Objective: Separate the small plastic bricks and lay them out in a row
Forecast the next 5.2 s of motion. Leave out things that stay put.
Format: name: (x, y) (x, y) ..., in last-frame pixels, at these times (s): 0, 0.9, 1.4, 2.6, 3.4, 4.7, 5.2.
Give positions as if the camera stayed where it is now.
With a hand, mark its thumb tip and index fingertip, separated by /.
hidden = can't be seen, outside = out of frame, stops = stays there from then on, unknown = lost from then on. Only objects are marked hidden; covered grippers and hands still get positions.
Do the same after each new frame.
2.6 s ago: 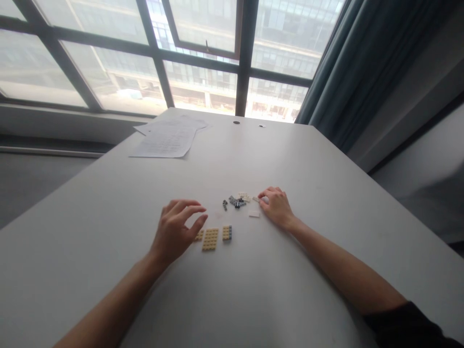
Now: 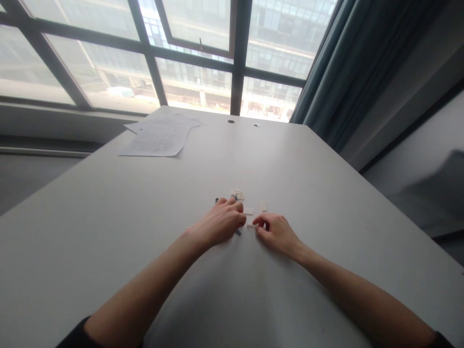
thin white plate: (252, 226) (247, 230) (240, 231) (236, 230) stops
white square tile: (248, 210) (248, 210) (248, 210) (247, 210) (250, 215) (236, 252) (236, 248)
left hand: (242, 222)/(240, 228) (239, 237)/(236, 231) (231, 226)/(229, 217) (191, 213)/(191, 211) (193, 216)/(194, 214) (227, 270)/(234, 260) (228, 270)/(236, 255)
right hand: (259, 228)/(253, 227) (254, 231)/(249, 230) (244, 236)/(241, 223) (259, 213)/(243, 213) (254, 218)/(244, 219) (243, 253)/(240, 242) (240, 253)/(237, 240)

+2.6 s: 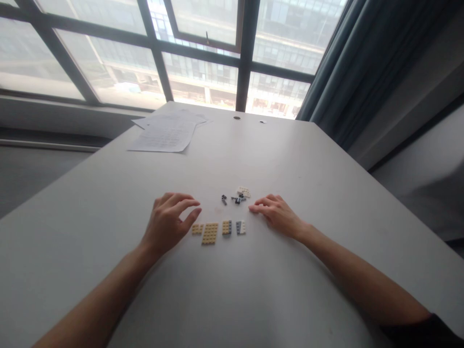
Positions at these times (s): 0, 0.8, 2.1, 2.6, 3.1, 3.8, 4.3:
white square tile: (254, 208) (258, 213) (243, 249) (242, 245) stops
wide white studded plate: (244, 189) (244, 189) (244, 189) (244, 189) (244, 189) (257, 190) (258, 193)
left hand: (199, 209)/(198, 207) (200, 212)/(201, 211) (234, 267)/(241, 257) (235, 267)/(242, 252) (222, 242)/(229, 235) (205, 208)/(207, 207) (204, 209)/(205, 208)
right hand: (266, 211)/(249, 210) (261, 216)/(250, 217) (249, 251)/(247, 240) (246, 250)/(244, 238) (256, 218)/(250, 207) (264, 195)/(256, 183) (263, 195)/(256, 192)

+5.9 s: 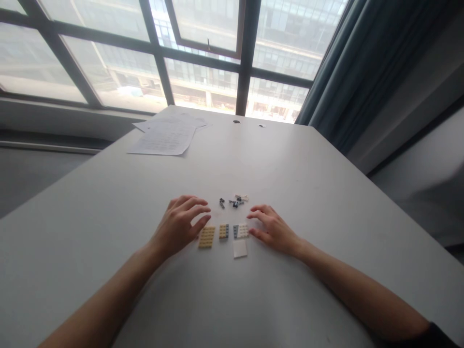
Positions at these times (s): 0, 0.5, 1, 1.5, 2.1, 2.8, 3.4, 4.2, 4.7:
long gray plate: (240, 203) (241, 204) (243, 205) (247, 205) (251, 207) (247, 212) (245, 212) (232, 230) (233, 230)
left hand: (208, 216)/(209, 212) (222, 205)/(218, 206) (223, 208)/(225, 207) (226, 210)/(228, 210) stops
right hand: (251, 229)/(248, 219) (242, 203)/(238, 197) (251, 209)/(247, 210) (251, 207)/(247, 207) (256, 209)/(251, 206) (250, 216)/(254, 216) (252, 216)/(239, 206) (234, 237)/(231, 227) (235, 238)/(232, 228)

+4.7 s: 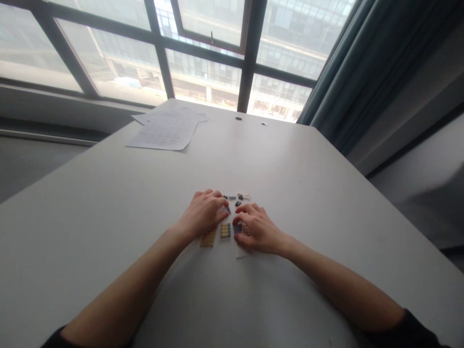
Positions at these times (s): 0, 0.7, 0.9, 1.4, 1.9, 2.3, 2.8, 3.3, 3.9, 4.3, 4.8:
short gray plate: (228, 210) (224, 206) (223, 207) (222, 207) (223, 210) (222, 210) (225, 197) (234, 212) (236, 220) stops
short gray plate: (232, 197) (232, 197) (231, 198) (230, 197) (233, 197) (234, 195) (239, 189) (243, 212) (239, 220) stops
left hand: (227, 211)/(228, 210) (224, 209)/(225, 209) (223, 209)/(224, 208) (223, 208)/(223, 209) (218, 208)/(224, 208) (225, 212)/(222, 211) (227, 194)/(229, 197) (237, 215)/(236, 214) (234, 214)/(237, 217) (234, 215)/(236, 215) (217, 198)/(219, 196)
right hand: (237, 238)/(234, 227) (247, 200)/(243, 196) (232, 195)/(238, 197) (230, 197)/(236, 196) (232, 195)/(235, 197) (231, 199)/(232, 197) (243, 186)/(236, 190) (243, 221)/(242, 216) (242, 217)/(240, 216) (243, 216)/(241, 214) (247, 208)/(241, 206)

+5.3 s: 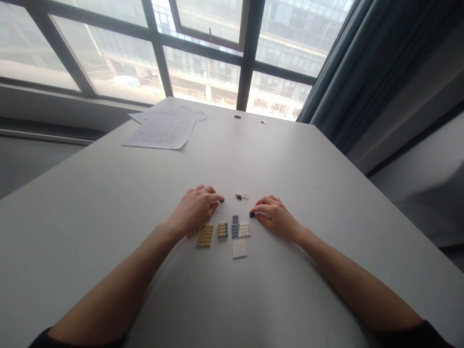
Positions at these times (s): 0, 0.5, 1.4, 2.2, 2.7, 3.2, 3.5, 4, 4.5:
black square brick: (252, 215) (243, 218) stops
small dark gray piece: (221, 201) (219, 204) (221, 206) (225, 207) (224, 211) stops
small dark gray piece: (239, 197) (239, 197) (240, 200) (240, 202) (236, 208) (229, 212) stops
left hand: (217, 202)/(224, 201) (218, 204)/(222, 202) (219, 207)/(222, 209) (225, 206)/(224, 209) (223, 210)/(222, 212) (222, 211)/(222, 213) (223, 212)/(222, 214) (220, 200)/(218, 201) (219, 200)/(218, 201)
right hand: (257, 215)/(250, 214) (250, 212)/(243, 208) (241, 201)/(239, 204) (243, 203)/(241, 203) (238, 207)/(239, 208) (230, 210)/(233, 211) (229, 212)/(232, 213) (246, 193)/(241, 187) (253, 199)/(248, 195)

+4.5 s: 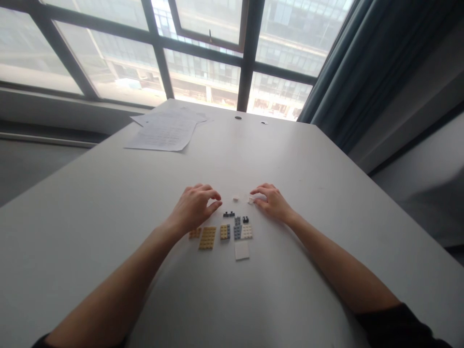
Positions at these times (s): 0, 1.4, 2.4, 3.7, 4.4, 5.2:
white curved piece: (251, 201) (256, 214) stops
small white brick: (236, 199) (238, 198) (260, 227) (260, 227) (316, 221) (329, 225)
left hand: (221, 202)/(220, 203) (235, 199)/(239, 198) (238, 209)/(234, 206) (168, 236)/(172, 233) stops
right hand: (256, 200)/(250, 196) (257, 217)/(254, 210) (272, 205)/(269, 201) (281, 244)/(276, 239) (318, 223)/(315, 223) (259, 223)/(249, 217)

